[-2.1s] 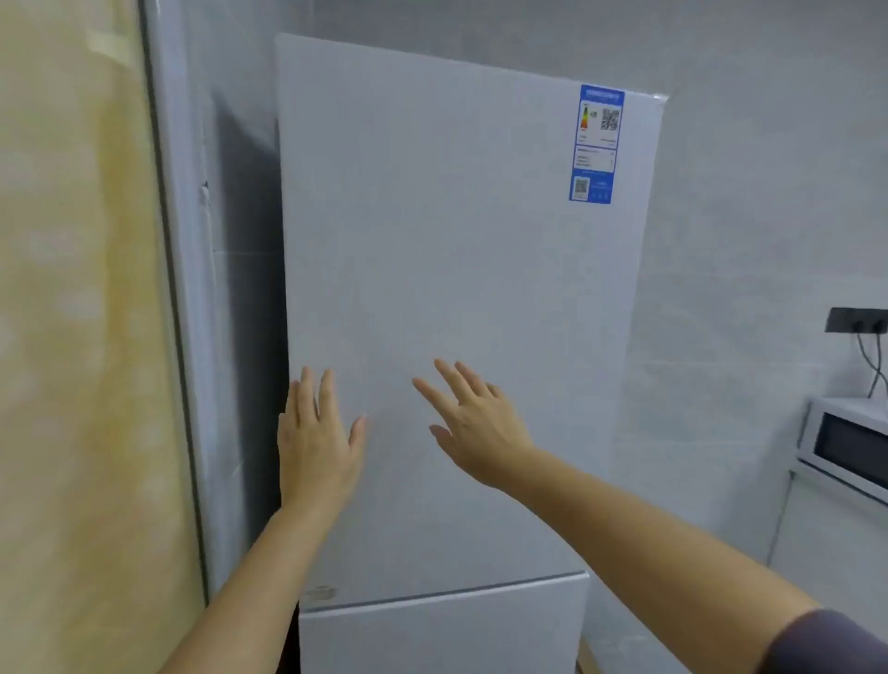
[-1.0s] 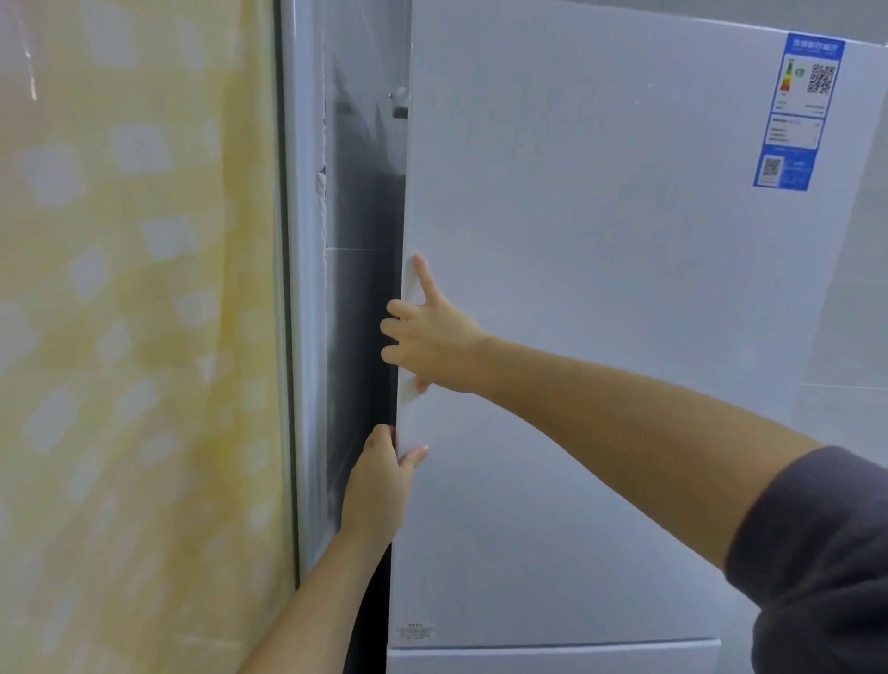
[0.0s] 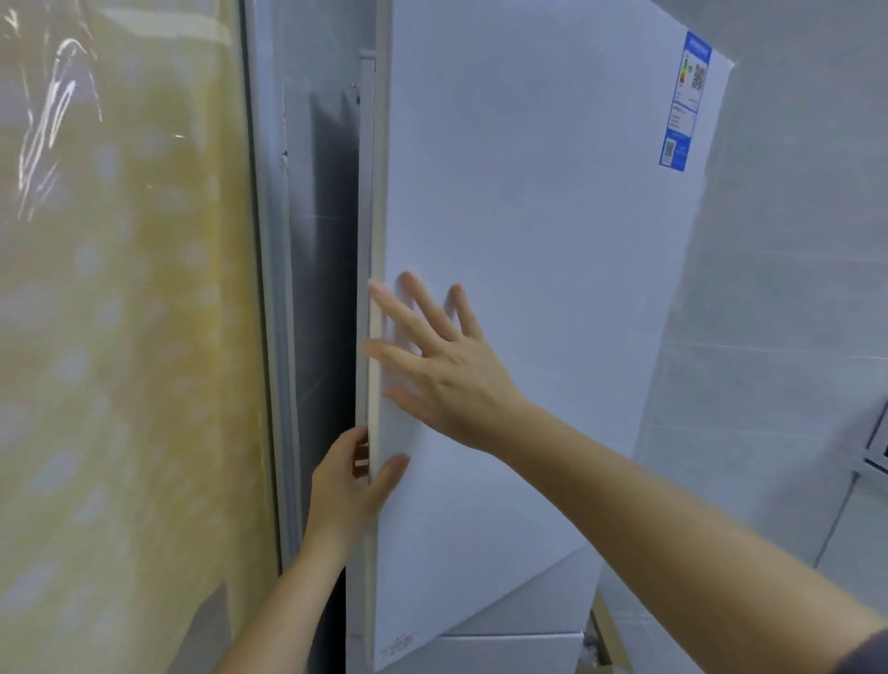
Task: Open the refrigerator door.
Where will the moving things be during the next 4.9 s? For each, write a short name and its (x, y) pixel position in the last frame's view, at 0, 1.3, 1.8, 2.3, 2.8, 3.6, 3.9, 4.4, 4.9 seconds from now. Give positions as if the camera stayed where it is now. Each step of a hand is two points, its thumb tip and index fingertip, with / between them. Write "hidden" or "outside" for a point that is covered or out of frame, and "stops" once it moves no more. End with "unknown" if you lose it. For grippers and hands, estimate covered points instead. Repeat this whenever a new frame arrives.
white upper refrigerator door: (527, 313) (860, 419) outside outside (881, 356) (861, 348) (855, 340) (880, 349) (805, 336)
left hand: (404, 452)/(383, 428) outside/(802, 649) outside outside outside outside outside outside (810, 564)/(786, 478)
right hand: (386, 382)/(370, 339) outside outside outside outside outside outside outside outside

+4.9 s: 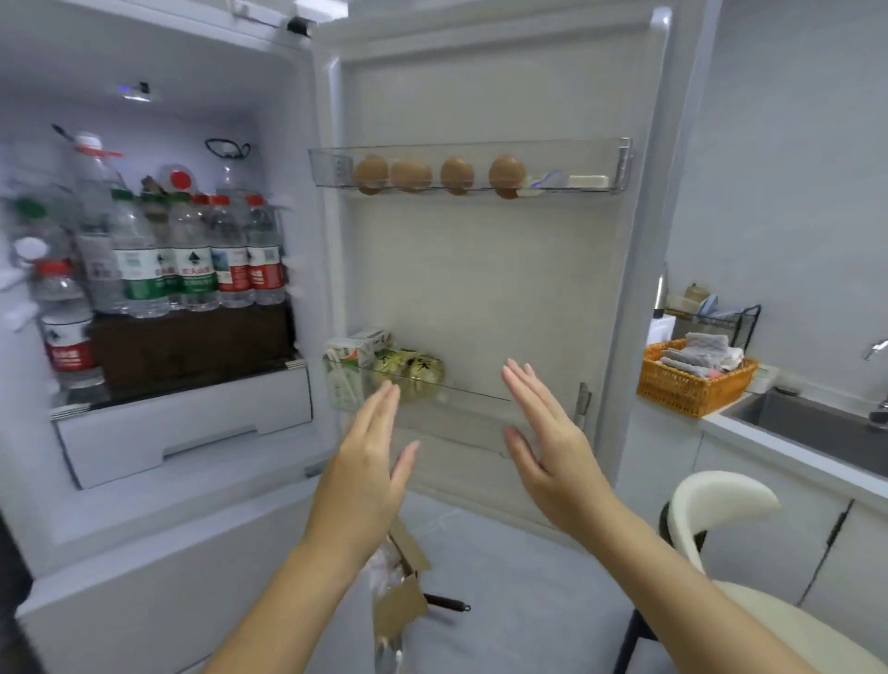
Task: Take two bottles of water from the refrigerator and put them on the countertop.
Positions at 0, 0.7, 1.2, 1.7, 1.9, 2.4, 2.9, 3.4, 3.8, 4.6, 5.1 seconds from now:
red-capped water bottle: (175, 182) (175, 182) (175, 182) (165, 180) (165, 176) (165, 150) (104, 182) (24, 273) (20, 289) (25, 259) outside
green-capped water bottle: (37, 220) (37, 220) (37, 220) (37, 220) (37, 220) (37, 220) (37, 220) (33, 215) (29, 211) (106, 212) (69, 311)
left hand: (415, 438)/(397, 379) (129, 390)/(102, 346) (132, 307)/(102, 277) (130, 229)/(95, 203) (129, 223)/(93, 200) (140, 191)/(103, 154) (130, 206)/(81, 164) (70, 274)/(13, 250) (55, 271)/outside (63, 248)/(9, 236) outside
right hand: (506, 426)/(505, 369) (199, 370)/(196, 324) (182, 284)/(190, 254) (164, 179)/(183, 162) (162, 170)/(182, 163) (178, 140)/(190, 138) (115, 121)/(121, 146) (56, 217)/(29, 195) (31, 207)/(4, 188) (76, 116)/(86, 124) (13, 209)/(24, 215)

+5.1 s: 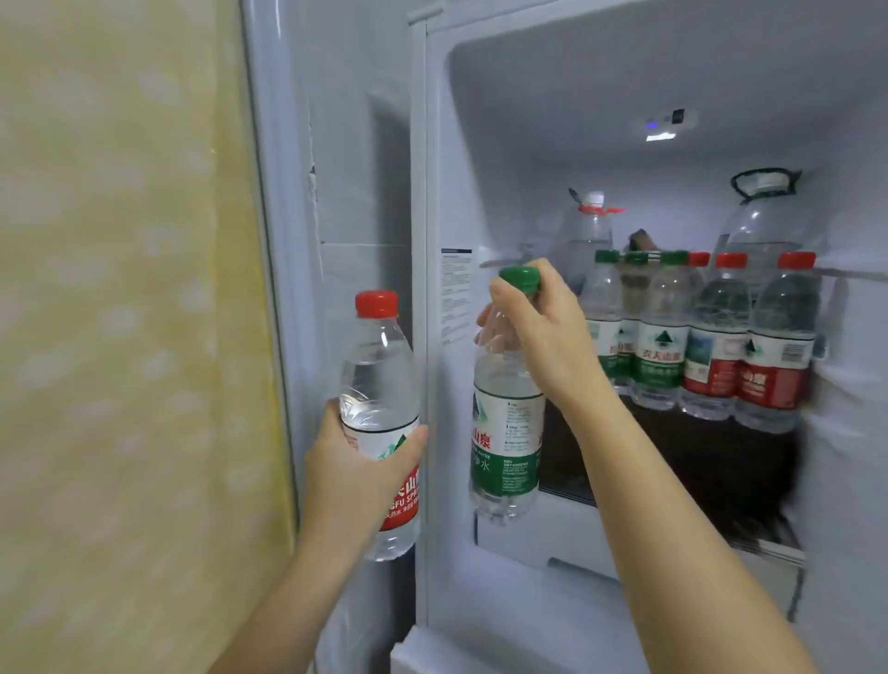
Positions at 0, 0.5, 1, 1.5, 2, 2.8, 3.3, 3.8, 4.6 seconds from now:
red-capped water bottle: (380, 428) outside hidden hidden hidden hidden hidden hidden hidden
green-capped water bottle: (508, 406) outside hidden hidden hidden hidden hidden hidden hidden
left hand: (422, 430)/(380, 409) outside unknown
right hand: (493, 283)/(500, 291) outside unknown

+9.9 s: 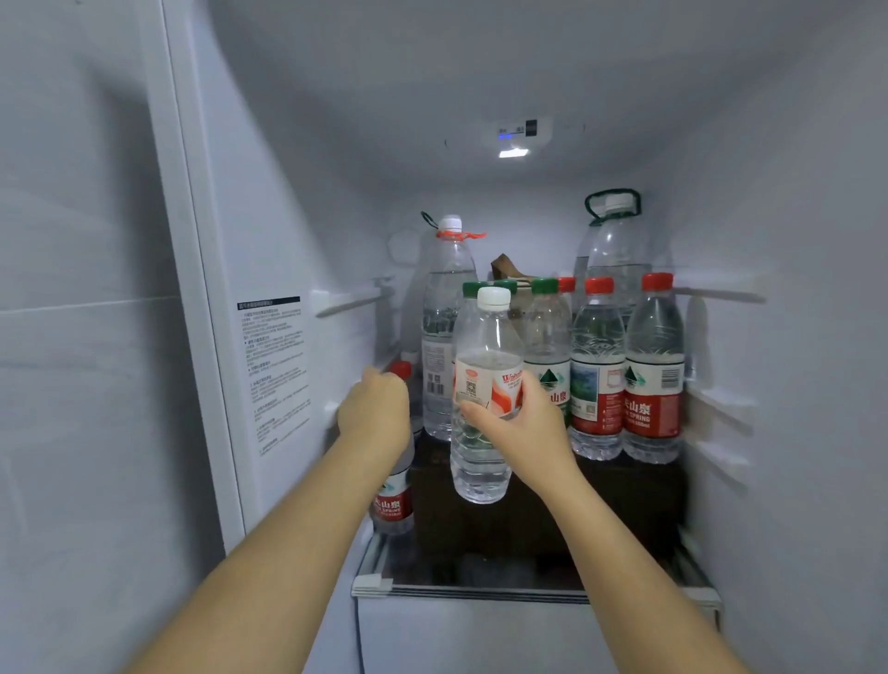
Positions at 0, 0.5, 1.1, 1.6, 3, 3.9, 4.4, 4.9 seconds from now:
white-capped water bottle: (487, 397) (482, 413) (464, 530) outside hidden hidden hidden hidden
red-capped water bottle: (394, 459) (381, 437) (258, 661) hidden hidden hidden hidden hidden
left hand: (389, 415)/(384, 396) (391, 329)/(354, 341) (214, 404)/(233, 443) unknown
right hand: (462, 405)/(488, 379) (455, 418)/(479, 390) (432, 540)/(436, 480) unknown

